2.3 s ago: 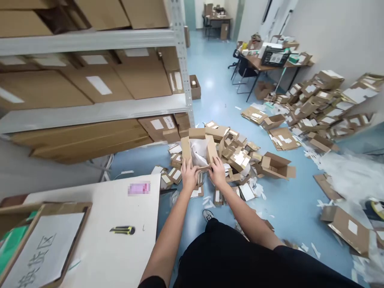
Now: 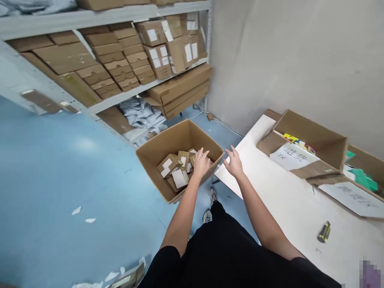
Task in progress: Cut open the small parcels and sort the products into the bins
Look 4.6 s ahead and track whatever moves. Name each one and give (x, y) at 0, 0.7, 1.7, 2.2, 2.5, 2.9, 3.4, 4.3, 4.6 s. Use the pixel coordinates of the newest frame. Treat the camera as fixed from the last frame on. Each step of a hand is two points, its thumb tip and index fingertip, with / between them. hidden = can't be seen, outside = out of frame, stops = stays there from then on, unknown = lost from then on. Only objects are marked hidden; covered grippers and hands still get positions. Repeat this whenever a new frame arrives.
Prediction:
small taped parcel with white labels: (180, 178) (180, 178) (182, 178) (184, 179) (183, 177) (183, 168) (194, 161) (283, 196) (279, 196)
left hand: (208, 160)/(209, 152) (175, 161)/(173, 156) (179, 178)/(175, 179) (181, 182)/(175, 181) (179, 179)/(175, 177) (178, 175)/(173, 170) (188, 165)/(185, 158) (273, 200)/(269, 189) (270, 202)/(269, 193)
right hand: (225, 160)/(224, 150) (192, 148)/(188, 142) (185, 175)/(185, 170) (186, 179)/(185, 174) (186, 175)/(184, 171) (186, 162)/(185, 160) (202, 160)/(200, 153) (285, 209)/(287, 200) (279, 210)/(282, 205)

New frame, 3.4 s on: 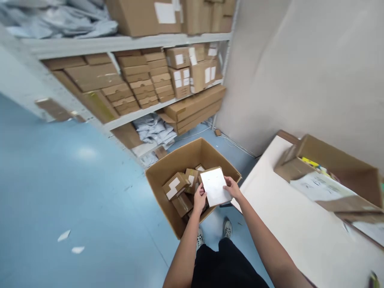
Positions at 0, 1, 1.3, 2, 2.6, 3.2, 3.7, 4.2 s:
small taped parcel with white labels: (215, 186) (321, 236) (314, 234) (321, 225) (316, 221) (324, 225) (319, 225) (317, 224)
yellow and black utility knife: (373, 282) (373, 282) (373, 282) (373, 282) (369, 277) (365, 273) (343, 225) (335, 221)
left hand: (208, 191)/(203, 182) (311, 241)/(302, 225) (308, 244)/(303, 230) (312, 226)/(314, 218) (311, 227)/(314, 210) (318, 233)/(320, 213) (318, 236)/(318, 222) (319, 236)/(316, 220)
right hand: (225, 187)/(222, 178) (328, 255)/(327, 241) (319, 255)/(318, 245) (335, 239)/(332, 233) (383, 269)/(383, 259) (356, 271)/(356, 272) (340, 230)/(338, 221) (334, 230)/(329, 219)

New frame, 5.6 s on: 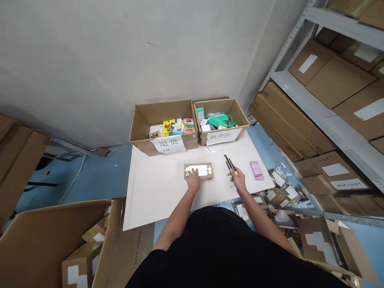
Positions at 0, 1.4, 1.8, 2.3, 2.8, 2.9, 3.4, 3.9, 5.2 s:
small taped parcel with white labels: (199, 170) (197, 170) (199, 170) (191, 174) (187, 177) (189, 180) stops
yellow and black utility knife: (231, 166) (220, 176) (214, 176) (204, 162) (204, 164) (207, 164) (209, 178) (211, 180) (214, 188)
left hand: (201, 178)/(197, 169) (201, 176)/(197, 168) (192, 172)/(191, 166) (186, 183)/(188, 170) (190, 185)/(188, 174) stops
right hand: (230, 169)/(230, 169) (213, 173)/(220, 178) (208, 174)/(212, 176) (198, 165)/(203, 165) (199, 166)/(205, 165) (203, 163)/(206, 166) (203, 172)/(208, 179) (204, 176)/(209, 182) (209, 181)/(213, 188)

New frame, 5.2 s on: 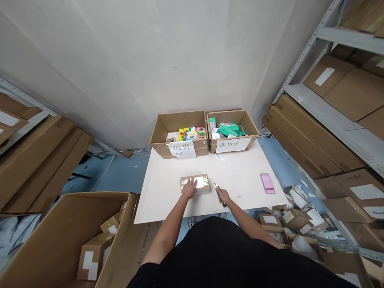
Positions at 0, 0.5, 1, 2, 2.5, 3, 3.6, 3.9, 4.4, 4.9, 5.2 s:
small taped parcel with white labels: (195, 185) (202, 184) (200, 181) (182, 182) (185, 183) (184, 183) (186, 182) (188, 182) stops
yellow and black utility knife: (220, 194) (217, 189) (211, 179) (195, 189) (187, 176) (184, 177) (198, 200) (205, 187) (205, 180) (208, 177) (209, 186)
left hand: (197, 189)/(197, 180) (200, 187)/(193, 181) (199, 189)/(198, 182) (176, 187)/(174, 182) (185, 193)/(182, 179) (184, 193)/(181, 179) (184, 192)/(180, 178) (189, 191)/(183, 181) (187, 192)/(187, 184) (190, 190)/(189, 185) (190, 187)/(190, 182)
right hand: (215, 186)/(218, 195) (210, 188)/(216, 189) (207, 174)/(209, 178) (191, 184)/(193, 188) (186, 178)/(188, 174) (183, 181)/(185, 176) (198, 201)/(197, 199) (199, 188)/(207, 184) (198, 181)/(206, 177) (204, 174)/(207, 176) (206, 181)/(209, 184)

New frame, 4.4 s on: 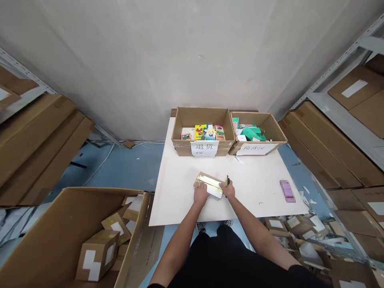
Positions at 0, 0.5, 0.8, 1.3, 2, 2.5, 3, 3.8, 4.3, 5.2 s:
yellow and black utility knife: (227, 183) (232, 181) (233, 190) (233, 190) (236, 192) (234, 196) (232, 189) (230, 179) (232, 194) (233, 200)
left hand: (208, 194)/(208, 186) (212, 192)/(210, 186) (213, 189)/(212, 183) (213, 189)/(212, 183) (212, 189)/(211, 184) (212, 189)/(211, 185) (202, 185)/(202, 184) (206, 195)/(207, 184) (215, 193)/(213, 180) (215, 192)/(213, 180)
right hand: (220, 184)/(227, 180) (228, 177)/(229, 179) (230, 184)/(232, 188) (227, 182)/(231, 190) (231, 185)/(235, 193) (229, 189)/(233, 197) unknown

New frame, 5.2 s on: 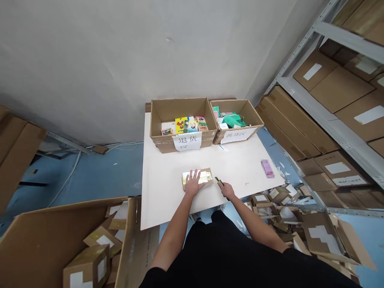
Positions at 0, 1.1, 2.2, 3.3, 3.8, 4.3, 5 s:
small taped parcel with white labels: (197, 178) (199, 173) (214, 175) stops
yellow and black utility knife: (222, 186) hidden (235, 167) stops
left hand: (204, 183)/(201, 172) (199, 174)/(192, 170) (208, 181)/(209, 174) (219, 192)/(219, 189) (219, 183)/(214, 176) (223, 184)/(221, 180) (220, 185)/(220, 178)

